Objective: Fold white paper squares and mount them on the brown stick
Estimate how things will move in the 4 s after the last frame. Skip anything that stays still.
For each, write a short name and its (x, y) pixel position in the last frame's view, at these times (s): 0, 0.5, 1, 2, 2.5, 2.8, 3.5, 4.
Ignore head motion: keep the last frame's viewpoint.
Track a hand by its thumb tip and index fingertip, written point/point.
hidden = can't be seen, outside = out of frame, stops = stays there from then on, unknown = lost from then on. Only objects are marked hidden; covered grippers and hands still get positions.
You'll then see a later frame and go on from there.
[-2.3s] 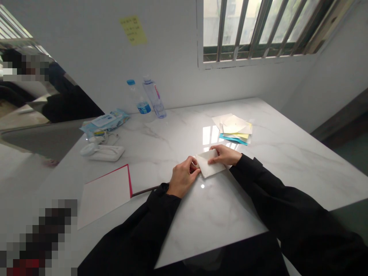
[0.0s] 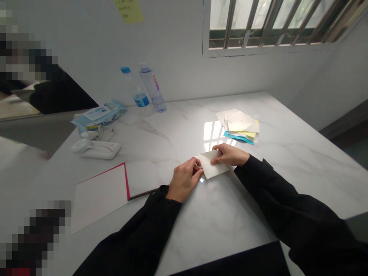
brown stick: (153, 191) (153, 191) (153, 191) (171, 142) (170, 169) (181, 176) (183, 193) (197, 171)
folded white paper square with pin: hidden hidden (214, 169) (189, 132) (122, 80) (161, 115) (157, 135) (171, 136)
folded white paper square: (213, 164) (215, 164) (216, 156) (221, 162) stops
left hand: (201, 171)/(200, 169) (201, 171)/(200, 169) (202, 172)/(200, 165) (172, 144)/(175, 145) (146, 110)/(158, 128) (163, 127)/(167, 130) (156, 132)/(156, 125) (172, 133)/(172, 135)
right hand: (211, 164)/(214, 158) (211, 164)/(213, 158) (213, 157)/(213, 150) (218, 158)/(213, 148) (214, 158)/(215, 150) (217, 150)/(219, 146) (218, 157)/(221, 145) (194, 165)/(183, 174)

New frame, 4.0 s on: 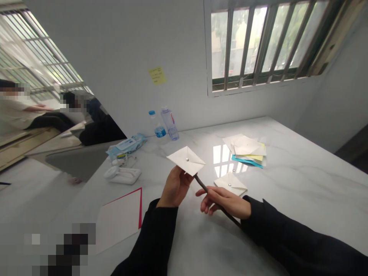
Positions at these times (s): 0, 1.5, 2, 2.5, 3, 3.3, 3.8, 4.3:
brown stick: (210, 194) (223, 197) (188, 162) (192, 174) (194, 174) (200, 177) (205, 190) (175, 206)
folded white paper square with pin: (187, 161) (200, 153) (196, 143) (206, 160) (206, 157) (213, 160) (220, 180) (224, 181)
folded white paper square: (231, 185) (231, 185) (231, 185) (230, 188) (237, 161) (246, 161) (237, 173) (220, 173)
left hand: (187, 159)/(188, 160) (208, 169)/(209, 170) (194, 162)/(194, 161) (198, 173)/(199, 174) (200, 172)/(200, 173) (205, 175)/(205, 175) (205, 190)/(208, 190) (213, 178)/(215, 163)
right hand: (207, 187)/(197, 196) (211, 179)/(211, 193) (231, 174)/(231, 176) (231, 186)/(229, 186) (238, 162)/(238, 163) (246, 156)/(241, 158) (230, 167)/(228, 163) (224, 166)/(221, 166)

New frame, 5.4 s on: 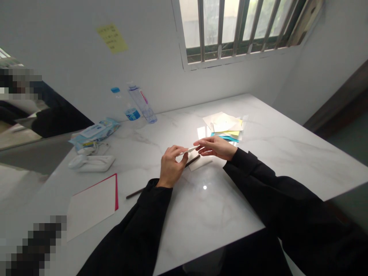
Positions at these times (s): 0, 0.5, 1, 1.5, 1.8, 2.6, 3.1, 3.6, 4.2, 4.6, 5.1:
folded white paper square: (190, 150) (197, 153) (201, 154) (200, 153) (195, 150) (200, 152) (199, 153) (197, 153) (200, 151) (203, 154) (202, 154)
left hand: (188, 152)/(189, 152) (194, 154)/(196, 152) (194, 157)/(199, 154) (192, 158)/(198, 154) (190, 152)/(193, 150) (192, 158)/(196, 153) (192, 158)/(197, 156) (194, 160)/(198, 157) (194, 156)/(195, 154) (195, 160)/(199, 157) (194, 159)/(198, 159)
right hand: (196, 141)/(194, 146) (198, 143)/(199, 146) (204, 147)/(201, 146) (203, 145)/(199, 145) (203, 137)/(200, 137) (203, 145)/(201, 143) (197, 151)/(196, 151) (196, 151)/(195, 153) (203, 139)/(202, 141) (204, 147)/(202, 147) (203, 146)/(199, 146)

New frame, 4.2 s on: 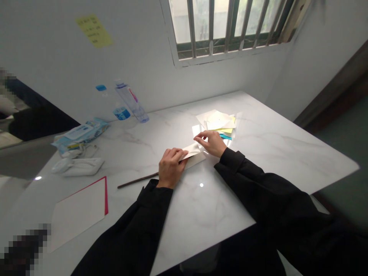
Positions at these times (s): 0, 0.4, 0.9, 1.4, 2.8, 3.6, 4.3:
brown stick: (154, 176) (154, 176) (154, 176) (154, 176) (159, 197) (182, 197) (176, 203)
folded white paper square with pin: (195, 159) (195, 159) (195, 159) (195, 159) (159, 144) (178, 142) (167, 152)
folded white paper square: (191, 151) (194, 153) (193, 154) (171, 145) (186, 143) (189, 140) (181, 146)
left hand: (187, 155)/(189, 153) (189, 159)/(192, 157) (188, 159)/(192, 158) (174, 146)/(172, 145) (176, 165)/(170, 162) (191, 163)/(192, 176) (185, 162)/(177, 156)
right hand: (196, 138)/(195, 141) (198, 146)/(195, 146) (196, 145)/(192, 146) (195, 149)/(181, 132) (188, 147)/(187, 145) (190, 141)/(188, 140) (181, 147)/(179, 146)

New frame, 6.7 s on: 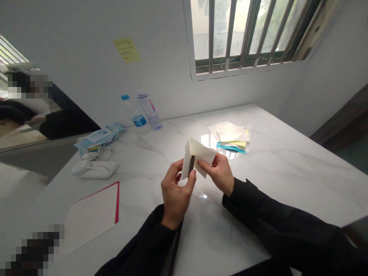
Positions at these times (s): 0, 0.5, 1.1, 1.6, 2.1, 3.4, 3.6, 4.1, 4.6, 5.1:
brown stick: (180, 226) (180, 225) (180, 224) (182, 224) (183, 225) (184, 222) (185, 222) (187, 221) stops
right hand: (196, 160)/(198, 159) (195, 161)/(193, 159) (196, 159)/(195, 159) (196, 159)/(195, 160) (196, 159)/(196, 160) (196, 159)/(196, 161) (196, 160)/(196, 161) (196, 161)/(200, 166) stops

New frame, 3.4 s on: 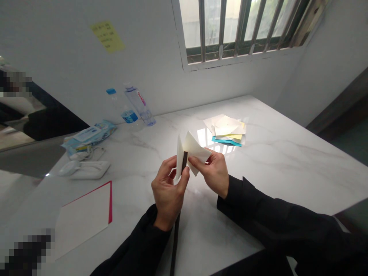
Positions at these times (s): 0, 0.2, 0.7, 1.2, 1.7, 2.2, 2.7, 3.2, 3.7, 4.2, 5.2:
brown stick: (178, 221) (178, 221) (180, 220) (179, 218) (180, 217) (182, 215) (183, 217) (183, 217) (182, 215) (174, 215) (132, 220)
folded white paper square with pin: (180, 157) (179, 157) (178, 157) (176, 158) (175, 158) (173, 159) (173, 163) (173, 163) (174, 159) (184, 166) (128, 139)
folded white paper square: (197, 151) (197, 151) (196, 151) (196, 151) (195, 151) (191, 153) (189, 155) (190, 156) (193, 152) (198, 145) (192, 156)
left hand: (189, 167)/(185, 159) (189, 166)/(184, 159) (189, 166)/(183, 157) (188, 166)/(184, 158) (188, 167)/(182, 162) (187, 165)/(180, 160) (184, 166)/(180, 164) (184, 166)/(181, 164) (185, 164)/(171, 153) (183, 168)/(174, 155) (121, 133)/(124, 135)
right hand: (187, 156)/(189, 157) (188, 157)/(189, 158) (188, 157)/(193, 163) (187, 157)/(194, 165) (188, 157)/(194, 165) (188, 161)/(192, 164) (187, 164)/(192, 167) (187, 164)/(192, 168) (187, 159)/(194, 164) (196, 150)/(204, 155) (205, 159)/(198, 159)

